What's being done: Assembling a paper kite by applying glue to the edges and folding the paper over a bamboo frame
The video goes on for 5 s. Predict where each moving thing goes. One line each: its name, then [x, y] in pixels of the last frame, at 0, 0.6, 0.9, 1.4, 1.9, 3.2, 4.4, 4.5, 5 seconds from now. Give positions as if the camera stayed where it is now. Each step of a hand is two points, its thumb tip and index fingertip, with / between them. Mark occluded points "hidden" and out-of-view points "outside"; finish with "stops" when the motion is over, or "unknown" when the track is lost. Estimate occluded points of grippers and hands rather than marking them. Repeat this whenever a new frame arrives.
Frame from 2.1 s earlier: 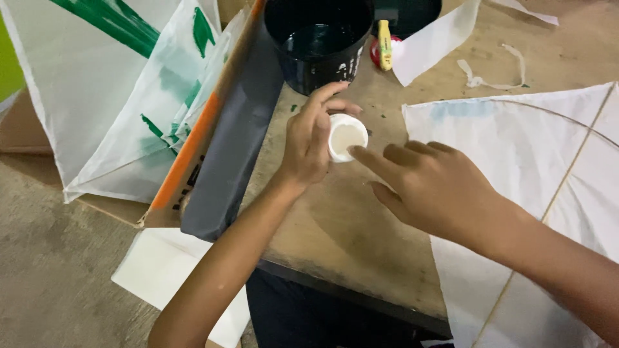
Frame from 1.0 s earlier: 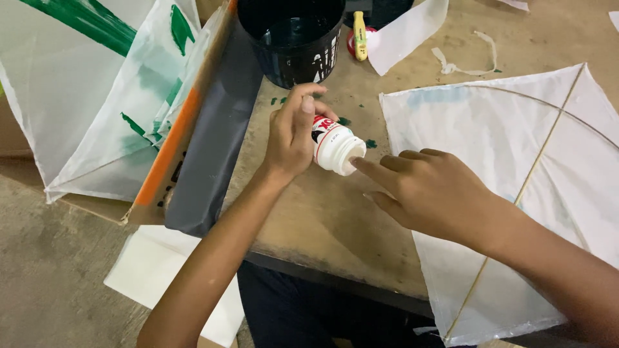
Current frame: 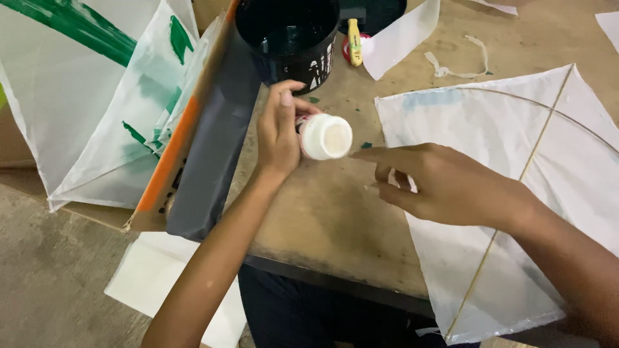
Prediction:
white glue jar with red label: [322, 136] [296, 129] stops
white paper kite with bamboo frame: [513, 189] [513, 189] [522, 192] [565, 197] [571, 199] [580, 196] stops
left hand: [285, 94]/[304, 87] [233, 87]/[231, 64] [312, 180]/[282, 142] [392, 152]/[389, 116] [398, 139]/[390, 96] [386, 131]/[381, 102] [391, 136]/[383, 103] [390, 137]/[383, 102] [387, 130]/[383, 103]
right hand: [380, 189]/[347, 153] [431, 180]/[422, 134] [440, 202]/[448, 151] [498, 225]/[483, 188] [412, 199]/[410, 157] [398, 198]/[398, 148] [401, 199]/[402, 152] [401, 202]/[400, 152] [415, 199]/[413, 146]

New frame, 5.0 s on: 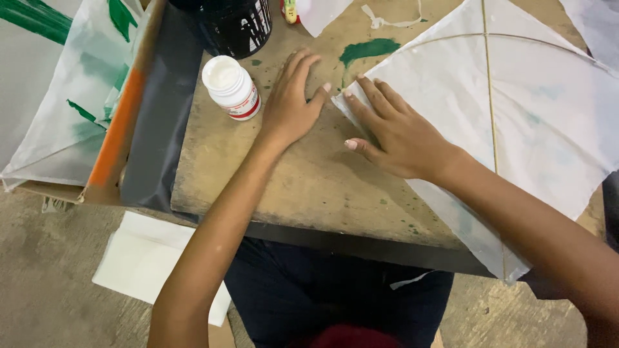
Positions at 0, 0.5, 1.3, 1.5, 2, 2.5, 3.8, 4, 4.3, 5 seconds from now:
white glue jar with red label: [231, 88] [231, 88] [231, 88] [231, 88] [231, 88] [235, 88] [270, 117] [271, 117] [272, 114] [278, 110]
left hand: [325, 85]/[320, 58] [333, 94]/[321, 57] [321, 85]/[315, 44] [316, 71]/[311, 43] [233, 83]/[235, 71] [189, 64]/[197, 58] [256, 100]/[272, 77] [257, 102]/[273, 80] [263, 100]/[260, 68] [267, 84]/[266, 56]
right hand: [349, 145]/[346, 95] [345, 159]/[343, 110] [380, 170]/[375, 121] [377, 160]/[367, 115] [299, 124]/[281, 78] [242, 107]/[225, 75] [295, 168]/[287, 140] [292, 173]/[279, 132] [309, 170]/[289, 133] [316, 155]/[297, 120]

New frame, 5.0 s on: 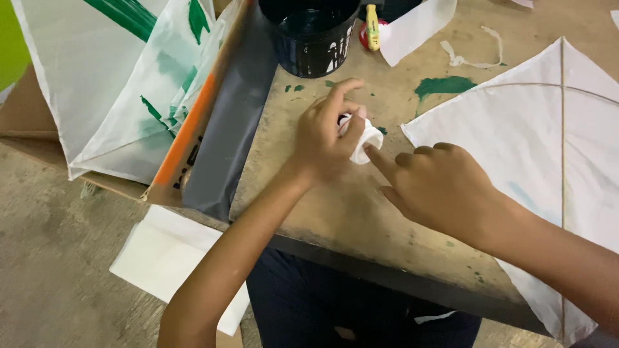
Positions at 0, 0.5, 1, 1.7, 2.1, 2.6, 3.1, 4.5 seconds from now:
white glue jar with red label: [361, 138] [356, 133] [320, 114] stops
white paper kite with bamboo frame: [549, 176] [549, 176] [549, 176] [569, 181] [581, 187] [593, 191] [593, 191] [576, 185]
left hand: [359, 113]/[362, 85] [354, 102]/[356, 79] [288, 66]/[294, 55] [440, 151]/[444, 126] [422, 127]/[422, 101] [428, 127]/[420, 92] [426, 117]/[416, 79] [443, 158]/[443, 103]
right hand: [387, 187]/[374, 150] [388, 188]/[375, 143] [472, 165]/[428, 161] [454, 219]/[460, 175] [439, 222]/[445, 171] [447, 231]/[445, 182] [489, 266]/[478, 211] [460, 247]/[462, 196]

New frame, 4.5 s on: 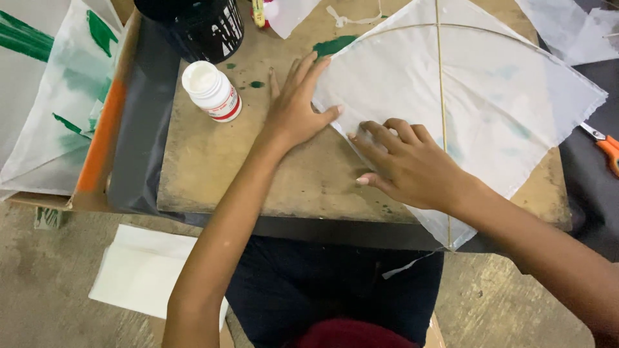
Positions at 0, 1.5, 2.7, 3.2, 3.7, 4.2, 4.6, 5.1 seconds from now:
white glue jar with red label: [212, 92] [212, 92] [212, 92] [212, 92] [217, 92] [245, 106] [251, 112] [253, 110]
white paper kite with bamboo frame: [443, 104] [424, 86] stops
left hand: [340, 109]/[327, 59] [335, 91]/[322, 55] [316, 71]/[311, 43] [223, 90]/[223, 75] [181, 67]/[188, 64] [228, 78]/[231, 55] [238, 86]/[240, 63] [237, 84]/[237, 59]
right hand: [358, 182]/[352, 137] [365, 148]/[354, 108] [375, 142]/[363, 104] [248, 127]/[232, 99] [230, 104]/[214, 82] [280, 157]/[269, 127] [285, 147]/[269, 124] [288, 144]/[273, 121]

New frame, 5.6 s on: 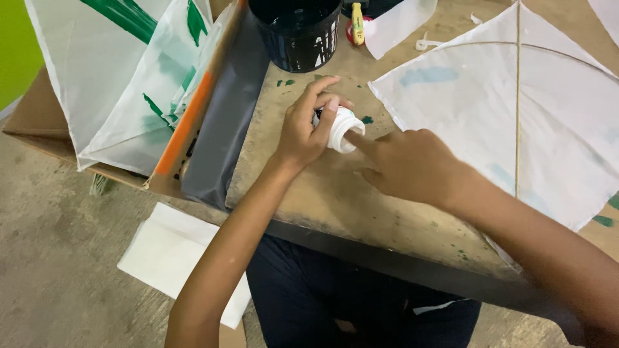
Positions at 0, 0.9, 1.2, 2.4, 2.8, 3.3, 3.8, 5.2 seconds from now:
white glue jar with red label: [342, 129] [306, 108] [306, 108] [306, 108] [306, 108] [306, 108] [309, 108] [356, 129]
left hand: [332, 100]/[341, 79] [269, 74]/[273, 56] [320, 110]/[324, 82] [447, 139]/[436, 99] [443, 124]/[449, 96] [395, 115]/[402, 104] [293, 101]/[298, 79] [347, 94]/[354, 79]
right hand: [368, 172]/[356, 139] [427, 128]/[377, 126] [451, 157]/[413, 143] [460, 250]/[460, 199] [515, 249]/[495, 192] [430, 175]/[421, 141] [321, 140]/[311, 108] [382, 175]/[369, 143]

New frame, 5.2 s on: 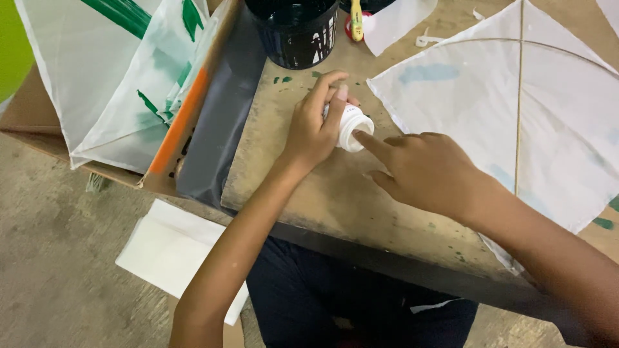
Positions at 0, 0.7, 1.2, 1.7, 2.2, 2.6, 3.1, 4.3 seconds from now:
white glue jar with red label: [352, 127] [350, 129] [349, 128] [333, 112] [318, 108] stops
left hand: [342, 92]/[350, 76] [336, 96]/[345, 78] [336, 96]/[346, 78] [311, 78]/[320, 66] [314, 112]/[316, 80] [466, 173]/[470, 149] [476, 173]/[488, 135] [476, 169]/[473, 133]
right hand: [378, 175]/[365, 141] [366, 180]/[355, 146] [370, 174]/[361, 141] [384, 152]/[352, 145] [464, 179]/[428, 148] [500, 243]/[486, 205] [474, 275]/[479, 219] [501, 309]/[502, 247]

